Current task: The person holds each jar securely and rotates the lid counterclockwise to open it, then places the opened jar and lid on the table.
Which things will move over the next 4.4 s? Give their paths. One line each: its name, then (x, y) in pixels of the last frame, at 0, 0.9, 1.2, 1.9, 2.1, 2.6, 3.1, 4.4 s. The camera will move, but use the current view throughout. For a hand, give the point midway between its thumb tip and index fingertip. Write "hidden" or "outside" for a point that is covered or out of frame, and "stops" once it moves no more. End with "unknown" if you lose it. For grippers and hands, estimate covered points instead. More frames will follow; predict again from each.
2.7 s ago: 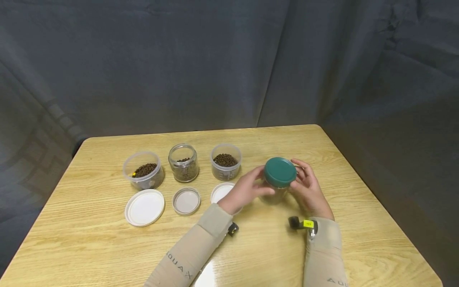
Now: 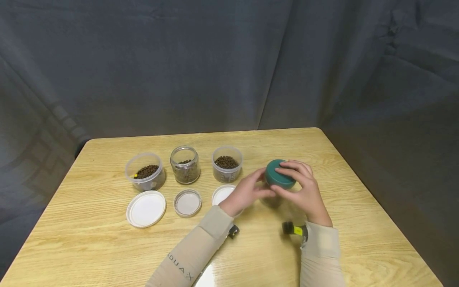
glass jar with coffee beans: (273, 190) (276, 184) (276, 181) (274, 168) (274, 167) stops
green jar lid: (280, 174) (295, 167) (306, 169) (304, 186) (297, 191) (281, 196) (277, 199) (275, 200)
left hand: (280, 181) (278, 180) (276, 177) (274, 167) (274, 165) (275, 161) stops
right hand: (279, 183) (297, 170) (311, 165) (324, 178) (312, 181) (292, 186) (286, 186) (286, 191)

